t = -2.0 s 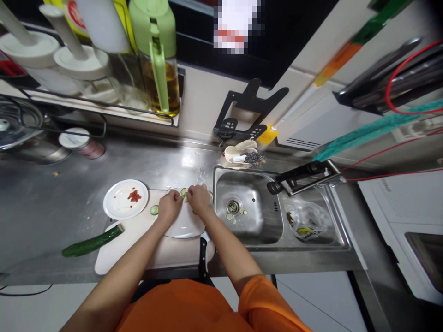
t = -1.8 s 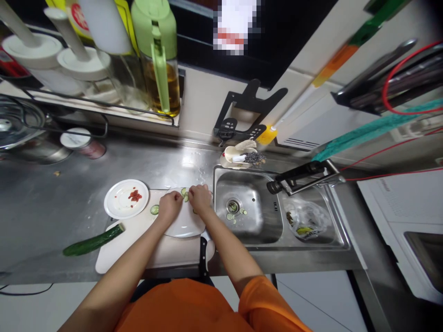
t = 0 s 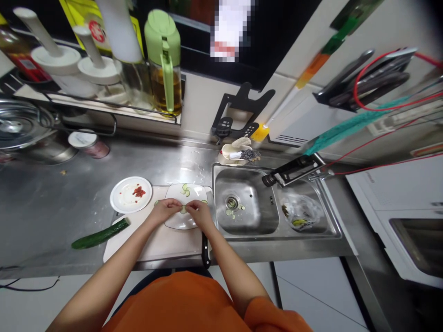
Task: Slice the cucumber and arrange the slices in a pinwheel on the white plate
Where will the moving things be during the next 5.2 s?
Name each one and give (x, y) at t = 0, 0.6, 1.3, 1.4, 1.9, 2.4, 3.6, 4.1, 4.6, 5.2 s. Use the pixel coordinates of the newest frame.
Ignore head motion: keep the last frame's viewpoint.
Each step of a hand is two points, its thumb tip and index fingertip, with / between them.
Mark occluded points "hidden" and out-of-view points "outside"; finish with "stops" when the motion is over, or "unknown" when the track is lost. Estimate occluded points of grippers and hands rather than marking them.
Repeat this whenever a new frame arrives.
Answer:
thin cucumber slice: (183, 208) (195, 207) (202, 203) stops
thin cucumber slice: hidden hidden hidden hidden hidden hidden (159, 203) (160, 204) (179, 212) (184, 214)
left hand: (183, 206)/(181, 207) (194, 207)/(192, 205) (196, 201)/(198, 201) (196, 200)/(197, 201) (198, 200)/(199, 200) (198, 200)/(198, 199) (156, 205)/(158, 203) (157, 205)/(158, 207) (180, 211)/(179, 210) (186, 210)/(184, 211)
right hand: (186, 206)/(185, 207) (198, 210)/(196, 212) (206, 208)/(205, 206) (206, 207)/(205, 206) (207, 207)/(204, 206) (206, 206)/(203, 206) (195, 219)/(192, 219) (192, 221)/(189, 221) (182, 210)/(179, 209) (188, 214)/(185, 215)

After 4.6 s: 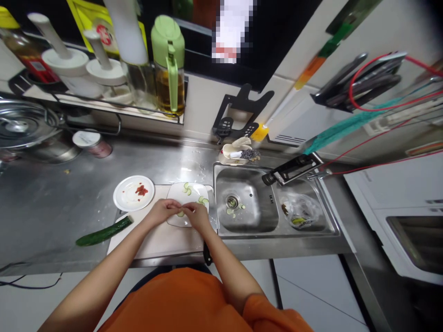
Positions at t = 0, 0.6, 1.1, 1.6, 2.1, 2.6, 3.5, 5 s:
thin cucumber slice: (181, 210) (186, 212) (186, 220) stops
thin cucumber slice: hidden hidden hidden hidden hidden hidden (161, 202) (186, 215)
left hand: (183, 209)/(181, 208) (188, 208)/(186, 209) (183, 214)/(185, 214) (182, 213)/(184, 214) (182, 213)/(184, 212) (182, 214)/(184, 216) (159, 202)/(160, 201) (184, 216)/(184, 213)
right hand: (185, 208)/(181, 207) (190, 212)/(187, 213) (192, 221)/(189, 217) (192, 218)/(189, 219) (187, 227)/(186, 228) (188, 228)/(186, 230) (190, 224)/(188, 224) (188, 214)/(186, 215)

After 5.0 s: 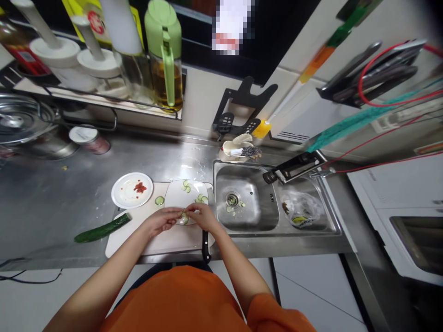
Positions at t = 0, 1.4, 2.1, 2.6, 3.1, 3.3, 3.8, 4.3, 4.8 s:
thin cucumber slice: hidden hidden (160, 200) (159, 199) (161, 200) (163, 202) (174, 207) (174, 207) (171, 200)
left hand: (182, 214)/(183, 211) (179, 217)/(180, 218) (164, 206)/(166, 203) (158, 199)/(159, 200) (159, 201)/(158, 201) (161, 201)/(160, 201) (174, 206)/(171, 206) (172, 207)/(173, 204) (167, 200)/(166, 199)
right hand: (187, 212)/(185, 213) (188, 209)/(187, 212) (189, 211)/(188, 213) (189, 213)/(188, 216) (188, 215)/(186, 216) (187, 213)/(184, 214) (177, 205)/(174, 205) (177, 205)/(176, 206) (179, 197)/(177, 198)

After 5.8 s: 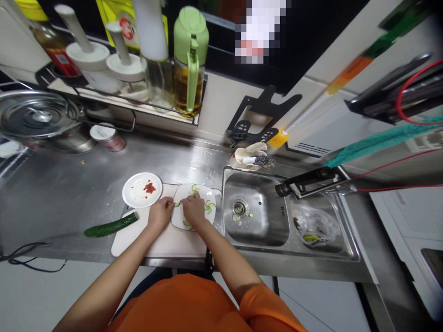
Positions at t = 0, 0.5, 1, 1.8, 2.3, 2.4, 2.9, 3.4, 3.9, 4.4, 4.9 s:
thin cucumber slice: (167, 203) (167, 203) (167, 203) (167, 203) (168, 203) (168, 203) (170, 202) (176, 206) (178, 210) (181, 204) (182, 202)
left hand: (173, 203)/(173, 202) (173, 203)/(173, 201) (173, 203)/(173, 202) (163, 202)/(164, 200) (163, 204)/(164, 206) (162, 204)/(164, 205) (167, 204)/(166, 205) (175, 209)/(174, 208) (179, 206)/(177, 209) (177, 203)/(177, 200) (177, 200)/(180, 196)
right hand: (185, 204)/(182, 204) (185, 206)/(183, 206) (184, 207)/(181, 205) (188, 209)/(183, 205) (189, 215)/(185, 214) (189, 216)/(185, 215) (186, 214)/(181, 211) (181, 207)/(177, 207) (183, 209)/(179, 209) (184, 208)/(184, 206) (187, 206)/(185, 204)

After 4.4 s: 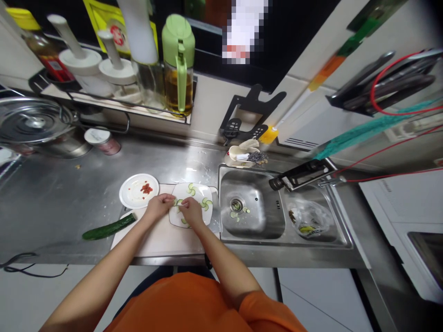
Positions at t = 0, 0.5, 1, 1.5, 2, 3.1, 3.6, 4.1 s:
small red garnish piece: hidden hidden hidden hidden hidden hidden (142, 192) (162, 200)
left hand: (175, 202)/(174, 199) (174, 198)/(177, 195) (175, 198)/(177, 196) (175, 198)/(177, 198) (175, 198)/(177, 195) (137, 197)/(138, 196) (140, 192)/(141, 192) (158, 201)/(158, 202)
right hand: (182, 207)/(182, 204) (184, 205)/(183, 203) (184, 204)/(182, 203) (183, 203)/(181, 204) (183, 203)/(181, 203) (197, 216)/(194, 216) stops

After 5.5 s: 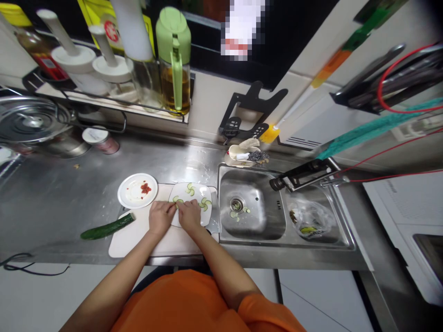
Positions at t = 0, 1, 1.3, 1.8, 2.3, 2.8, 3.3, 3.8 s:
small red garnish piece: hidden hidden hidden (142, 192) (177, 192) (189, 192) stops
left hand: (175, 205)/(174, 205) (166, 205)/(166, 205) (139, 194)/(140, 194) (139, 193)/(140, 195) (175, 192)/(176, 194) (185, 193)/(187, 195) (188, 191)/(189, 192) (188, 190)/(190, 190)
right hand: (180, 208)/(177, 202) (185, 210)/(181, 203) (188, 213)/(184, 208) (190, 213)/(185, 209) (194, 203)/(192, 201) (194, 193)/(192, 193) (194, 189)/(192, 192) (193, 188)/(192, 191)

